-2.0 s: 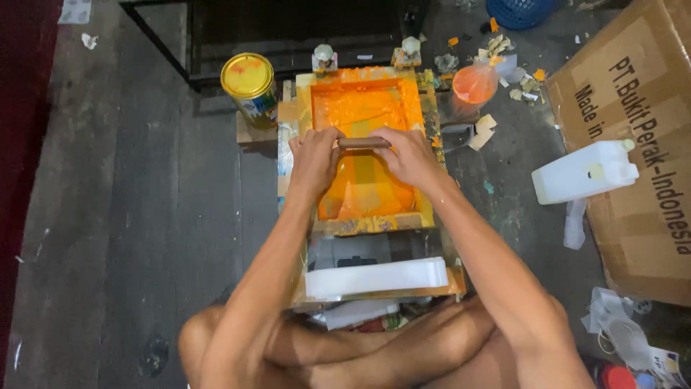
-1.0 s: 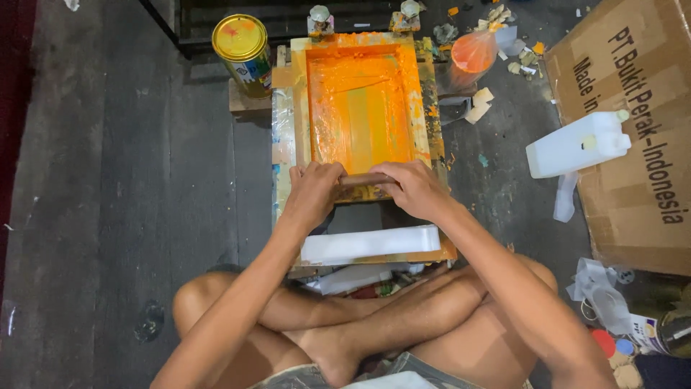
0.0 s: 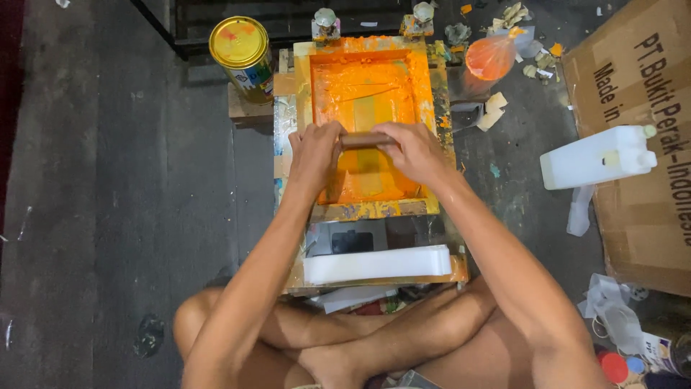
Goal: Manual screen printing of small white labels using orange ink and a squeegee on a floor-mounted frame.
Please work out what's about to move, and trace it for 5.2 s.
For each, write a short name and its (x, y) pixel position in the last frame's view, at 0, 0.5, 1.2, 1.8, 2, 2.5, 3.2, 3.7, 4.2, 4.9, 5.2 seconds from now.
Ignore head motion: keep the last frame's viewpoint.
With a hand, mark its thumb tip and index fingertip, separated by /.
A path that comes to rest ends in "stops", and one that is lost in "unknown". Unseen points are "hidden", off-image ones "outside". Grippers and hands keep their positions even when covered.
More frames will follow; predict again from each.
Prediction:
wooden squeegee: (365, 142) (367, 198) (427, 152) (380, 103) stops
wooden screen frame with orange ink: (365, 125) (365, 125) (365, 127) (374, 101) (378, 87) (377, 97) (354, 127) stops
white label strip: hidden hidden hidden (369, 187) (369, 172) (355, 197) (346, 199) (163, 221) (183, 219) stops
left hand: (338, 142)/(345, 139) (337, 206)/(343, 202) (349, 218)/(313, 157) (313, 168)/(256, 119) (310, 136)/(241, 89) (318, 159)/(256, 103) (305, 221)/(269, 174) (172, 233)/(180, 232) (179, 247)/(185, 245) (176, 253)/(175, 249) (218, 217)/(220, 214)
right hand: (387, 144)/(370, 136) (391, 202)/(375, 195) (428, 158)/(437, 173) (387, 232)/(385, 230) (378, 227)/(377, 206) (378, 241)/(374, 237) (395, 206)/(397, 198) (173, 270)/(163, 259) (195, 226)/(203, 214) (202, 231)/(201, 230) (234, 208)/(232, 203)

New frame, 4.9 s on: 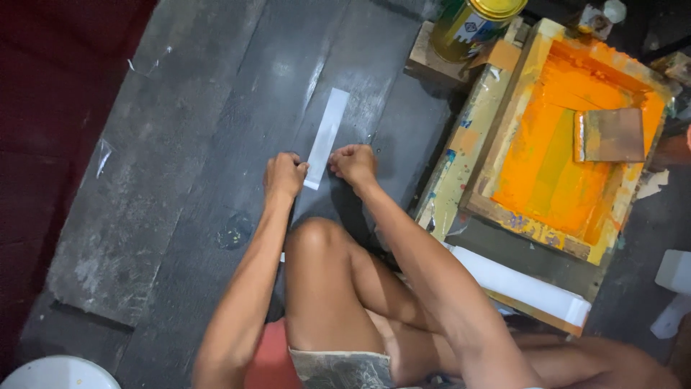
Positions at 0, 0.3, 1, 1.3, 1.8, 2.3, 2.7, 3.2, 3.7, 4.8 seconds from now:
wooden squeegee: (610, 136) (610, 136) (613, 140) (612, 147) (639, 216) (670, 233) stops
white label strip: hidden hidden hidden hidden hidden hidden (529, 279) (529, 280) (577, 276) (618, 299)
left hand: (302, 167)/(299, 162) (407, 164)/(406, 161) (572, 183)/(575, 167) (564, 171)/(571, 156) (571, 216)/(577, 201) (516, 268)/(519, 254) (509, 265)/(506, 263) (512, 261)/(511, 265) (544, 259)/(539, 255) (598, 304)/(592, 305)
right hand: (335, 158)/(333, 156) (426, 164)/(422, 157) (624, 162)/(643, 158) (606, 159)/(629, 152) (625, 227)/(653, 223) (634, 266)/(642, 260) (558, 281)/(559, 265) (560, 289)/(555, 276) (619, 292)/(617, 286) (669, 319)/(668, 296)

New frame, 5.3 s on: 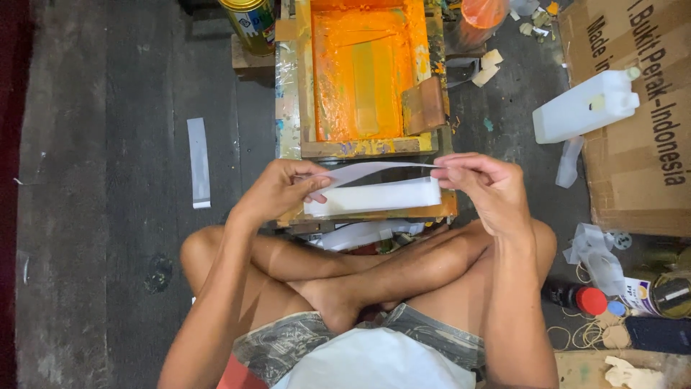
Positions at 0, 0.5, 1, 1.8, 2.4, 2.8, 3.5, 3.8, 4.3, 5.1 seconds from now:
wooden screen frame with orange ink: (366, 69) (366, 69) (366, 69) (366, 69) (362, 70) (365, 47) (372, 24) (372, 25) (368, 31) (363, 73)
white label strip: (373, 168) (388, 194) (402, 180) (393, 165) (389, 181) (374, 142) (371, 116) (370, 117) (367, 122) hidden
left hand: (327, 184)/(333, 179) (363, 186)/(367, 173) (393, 186)/(392, 190) (341, 170)/(343, 167) (309, 161)/(299, 136) (308, 113)/(286, 85) (304, 76)/(285, 49) (305, 77)/(284, 51) (304, 87)/(283, 61) (318, 160)/(302, 139)
right hand: (450, 169)/(447, 163) (429, 178)/(437, 130) (418, 173)/(423, 134) (458, 162)/(457, 150) (438, 193)/(421, 188) (383, 179)/(383, 158) (366, 167)/(367, 156) (368, 166)/(368, 153) (369, 174)/(367, 163) (379, 188)/(372, 182)

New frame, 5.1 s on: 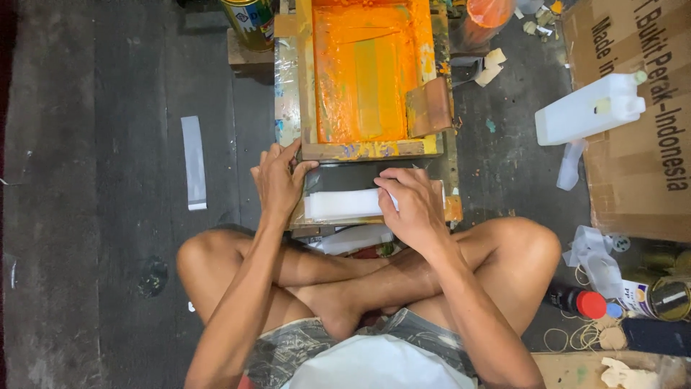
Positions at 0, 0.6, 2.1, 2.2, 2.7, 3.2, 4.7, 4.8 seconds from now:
wooden squeegee: (429, 107) (427, 108) (370, 135) (372, 134) (365, 57) (366, 106) (367, 92) (368, 110)
left hand: (318, 162)/(302, 140) (313, 101)/(296, 83) (345, 142)/(357, 128) (346, 137)/(354, 130) (340, 65)/(345, 55) (340, 115)/(344, 108) (341, 101)/(346, 92) (340, 117)/(346, 109)
right hand: (382, 191)/(374, 185) (418, 114)/(440, 110) (386, 140)/(379, 127) (388, 140)/(382, 127) (381, 61)/(378, 52) (383, 106)/(378, 101) (387, 93)/(381, 87) (388, 108)/(381, 103)

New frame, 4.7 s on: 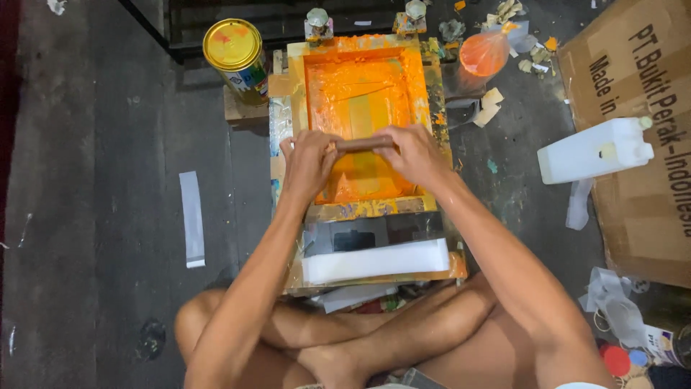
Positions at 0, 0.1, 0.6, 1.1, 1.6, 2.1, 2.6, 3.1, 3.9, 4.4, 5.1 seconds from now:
wooden squeegee: (363, 146) (364, 164) (366, 191) (359, 104) (363, 136) (369, 190) (362, 129) (362, 121) (368, 190) (359, 110) (364, 165)
left hand: (336, 155)/(341, 145) (336, 171)/(342, 163) (337, 196)/(343, 188) (333, 109)/(340, 104) (337, 144)/(340, 137) (341, 197)/(346, 188) (336, 135)/(343, 129) (333, 128)/(342, 121) (339, 196)/(344, 190) (333, 118)/(340, 110) (336, 169)/(342, 163)
right hand: (383, 146)/(376, 141) (384, 163)/(377, 157) (387, 194)/(380, 187) (375, 107)/(371, 99) (379, 137)/(373, 132) (390, 191)/(383, 185) (380, 133)/(376, 126) (380, 124)/(373, 115) (389, 192)/(380, 187) (374, 112)/(370, 106) (383, 163)/(374, 159)

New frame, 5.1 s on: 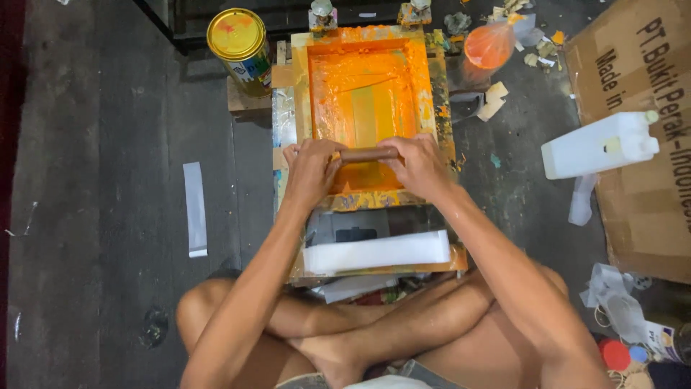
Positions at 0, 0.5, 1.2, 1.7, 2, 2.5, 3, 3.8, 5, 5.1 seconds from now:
wooden squeegee: (367, 157) (369, 174) (367, 97) (368, 149) (369, 182) (366, 120) (366, 102) (370, 172) (369, 158) (369, 172)
left hand: (340, 162)/(345, 155) (344, 185)/(347, 175) (344, 112)/(342, 97) (340, 157)/(347, 148) (339, 186)/(346, 180) (341, 134)/(341, 118) (344, 109)/(345, 100) (345, 181)/(341, 162) (341, 167)/(349, 157) (340, 180)/(348, 172)
right hand: (386, 156)/(378, 151) (388, 183)/(384, 165) (380, 111)/(384, 84) (388, 147)/(387, 142) (385, 184)/(387, 175) (382, 134)/(383, 98) (378, 108)/(383, 92) (388, 182)/(389, 162) (390, 155)/(388, 153) (393, 173)/(388, 167)

